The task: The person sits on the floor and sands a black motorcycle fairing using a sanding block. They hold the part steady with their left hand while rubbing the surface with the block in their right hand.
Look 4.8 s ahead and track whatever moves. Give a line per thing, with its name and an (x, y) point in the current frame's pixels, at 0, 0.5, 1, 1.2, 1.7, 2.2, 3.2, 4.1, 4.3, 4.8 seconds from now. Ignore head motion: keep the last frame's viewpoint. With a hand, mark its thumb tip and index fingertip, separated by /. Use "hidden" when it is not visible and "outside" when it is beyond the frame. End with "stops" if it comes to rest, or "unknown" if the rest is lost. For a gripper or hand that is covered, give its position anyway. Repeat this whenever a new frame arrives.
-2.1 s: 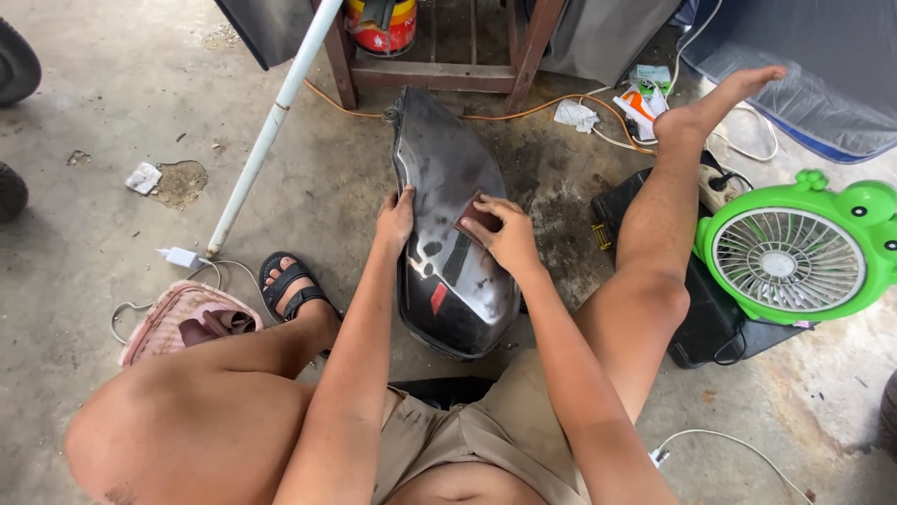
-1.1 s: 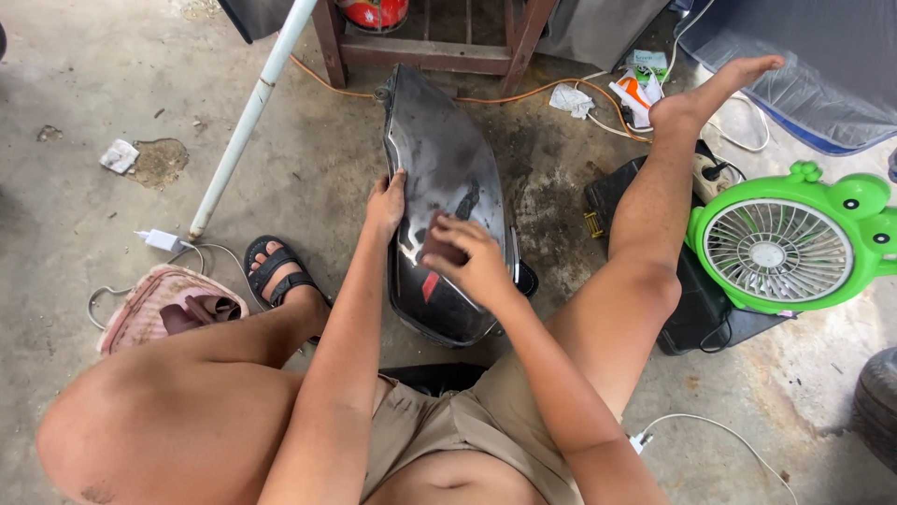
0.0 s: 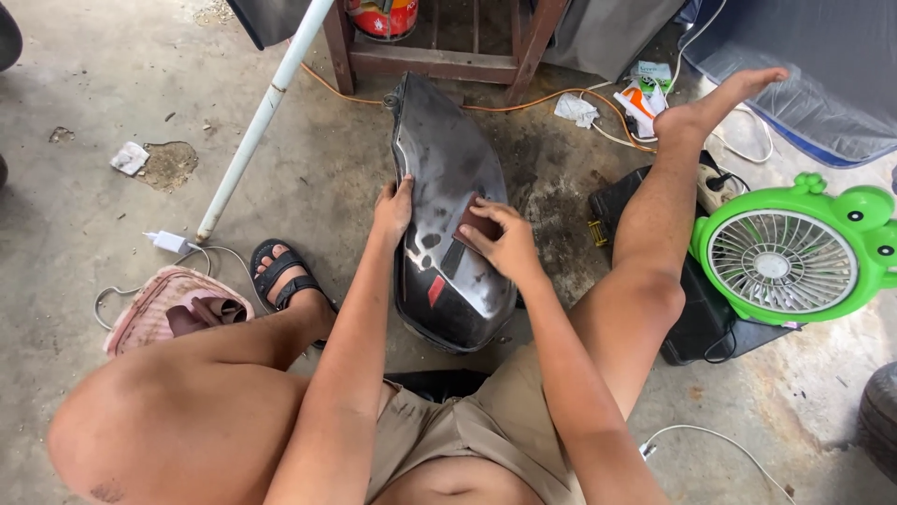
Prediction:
brown sanding block: (479, 223) (461, 236) (447, 247) (475, 210) (472, 212) (458, 226) (454, 261) (452, 256) (471, 218) (470, 220)
right hand: (462, 231)/(470, 211) (444, 243)/(453, 221) (430, 261)/(435, 236) (459, 212)/(470, 195) (458, 214)/(469, 197) (442, 230)/(457, 213) (439, 264)/(448, 247) (441, 262)/(444, 248) (462, 213)/(468, 203) (463, 215)/(466, 205)

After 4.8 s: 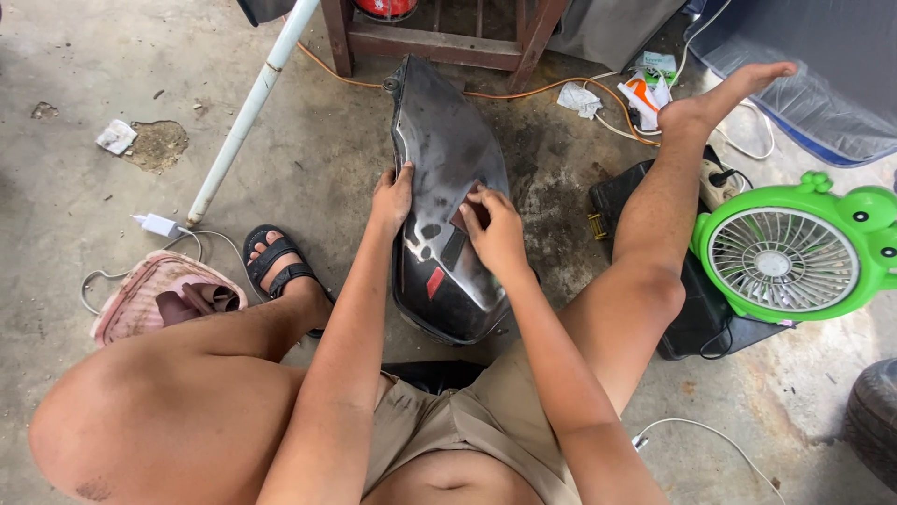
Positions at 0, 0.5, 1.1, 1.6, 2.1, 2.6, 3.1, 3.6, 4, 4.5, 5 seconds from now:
brown sanding block: (471, 212) (465, 224) (454, 250) (455, 247) (456, 238) (470, 227) (473, 215) (477, 211) (475, 220) (474, 214) (469, 221)
right hand: (464, 206)/(467, 197) (456, 218)/(459, 211) (442, 252)/(446, 240) (440, 250)/(445, 239) (442, 237)/(448, 226) (457, 220)/(462, 210) (463, 210)/(467, 201) (468, 203)/(471, 195) (465, 213)/(470, 204) (465, 206)/(468, 199) (461, 214)/(466, 203)

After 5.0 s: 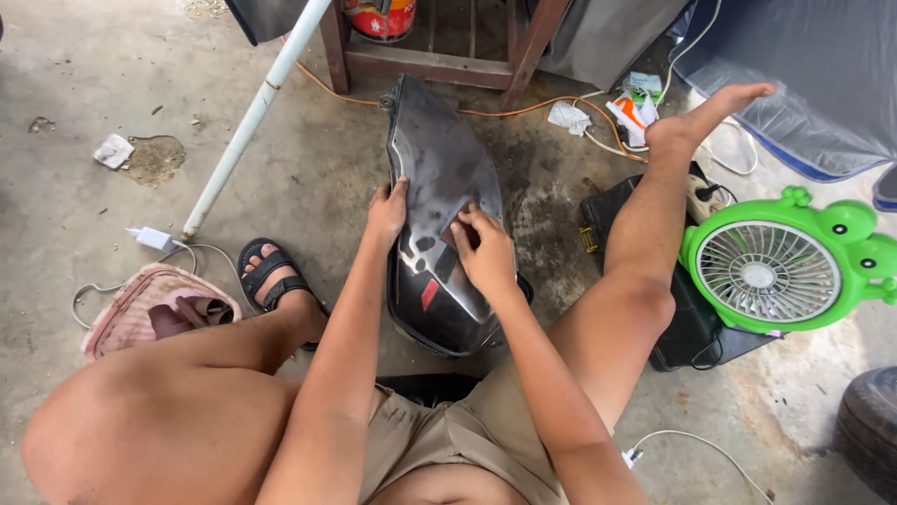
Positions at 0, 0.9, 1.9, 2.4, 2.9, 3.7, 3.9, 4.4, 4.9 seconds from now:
brown sanding block: (462, 231) (457, 237) (453, 261) (451, 269) (450, 266) (460, 259) (465, 254) (469, 235) (471, 231)
right hand: (455, 225)/(459, 214) (449, 231)/(451, 222) (439, 257)/(442, 251) (439, 266)/(443, 255) (437, 263)/(443, 254) (447, 251)/(452, 246) (450, 244)/(457, 240) (454, 227)/(463, 221) (459, 224)/(464, 213)

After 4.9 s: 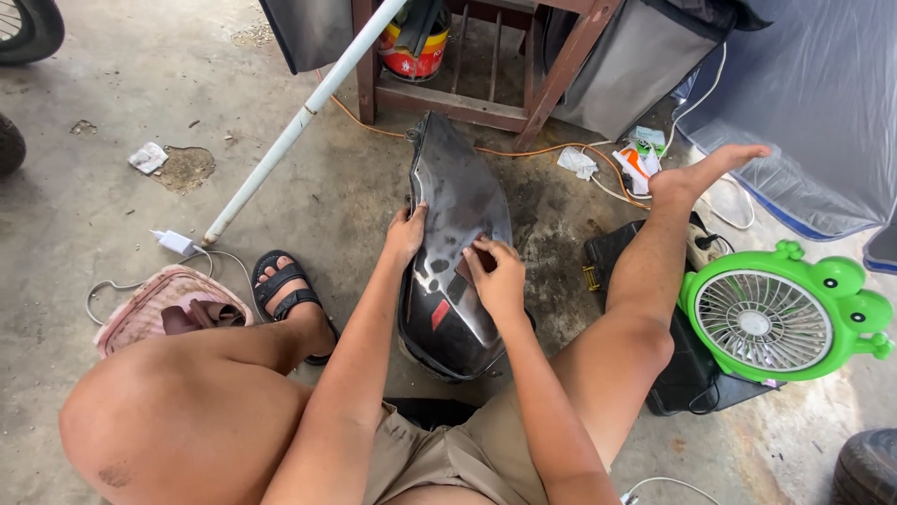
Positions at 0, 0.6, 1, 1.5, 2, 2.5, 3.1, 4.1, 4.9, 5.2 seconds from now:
brown sanding block: (478, 258) (468, 284) (465, 290) (462, 291) (472, 282) (477, 267) (474, 268) (456, 292) (477, 277) (495, 248)
right hand: (467, 250)/(473, 242) (456, 273)/(463, 263) (451, 281)/(457, 272) (449, 285)/(455, 274) (459, 275)/(464, 265) (462, 257)/(469, 249) (459, 257)/(467, 250) (442, 288)/(448, 277) (460, 271)/(468, 262) (479, 241)/(486, 236)

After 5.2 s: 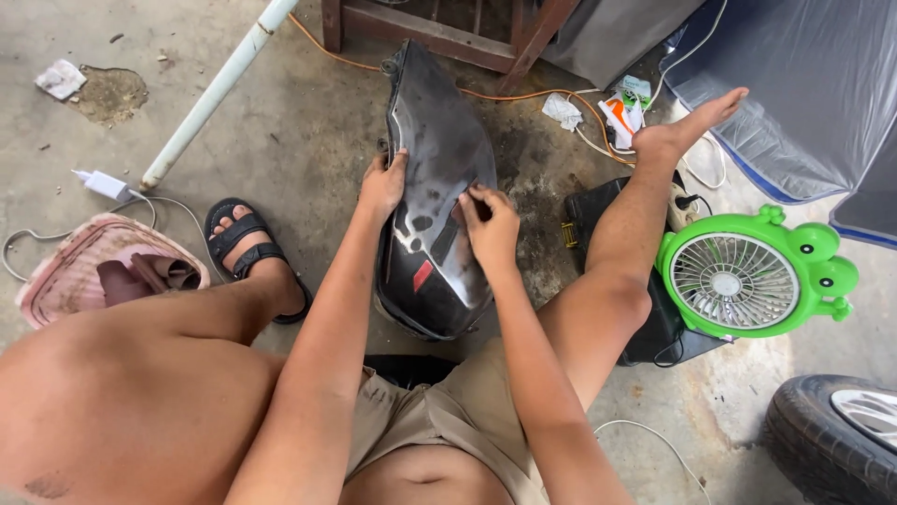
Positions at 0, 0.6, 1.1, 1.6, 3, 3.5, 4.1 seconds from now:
brown sanding block: (475, 208) (450, 251) (452, 250) (456, 246) (458, 234) (462, 225) (463, 217)
right hand: (459, 199)/(465, 194) (432, 240)/(440, 229) (439, 243)/(443, 231) (442, 239)/(446, 231) (446, 221)/(448, 222) (448, 212)/(450, 214) (450, 204)/(451, 206)

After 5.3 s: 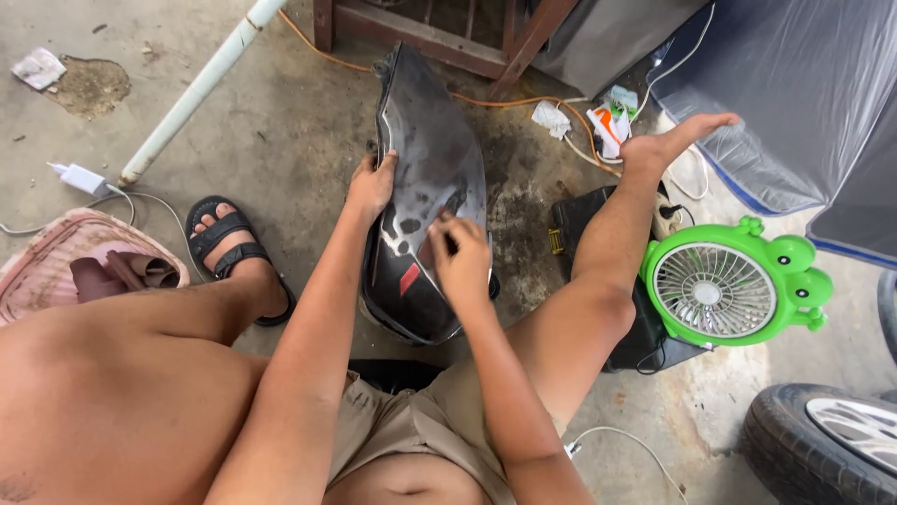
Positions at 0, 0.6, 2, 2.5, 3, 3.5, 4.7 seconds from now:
brown sanding block: (443, 240) (454, 212) (448, 210) (435, 232) (427, 253) (435, 261) (448, 256)
right hand: (432, 224)/(434, 228) (445, 195)/(447, 199) (440, 198)/(445, 201) (424, 220)/(429, 221) (414, 244)/(418, 241) (424, 242)/(426, 247) (426, 281)/(439, 232)

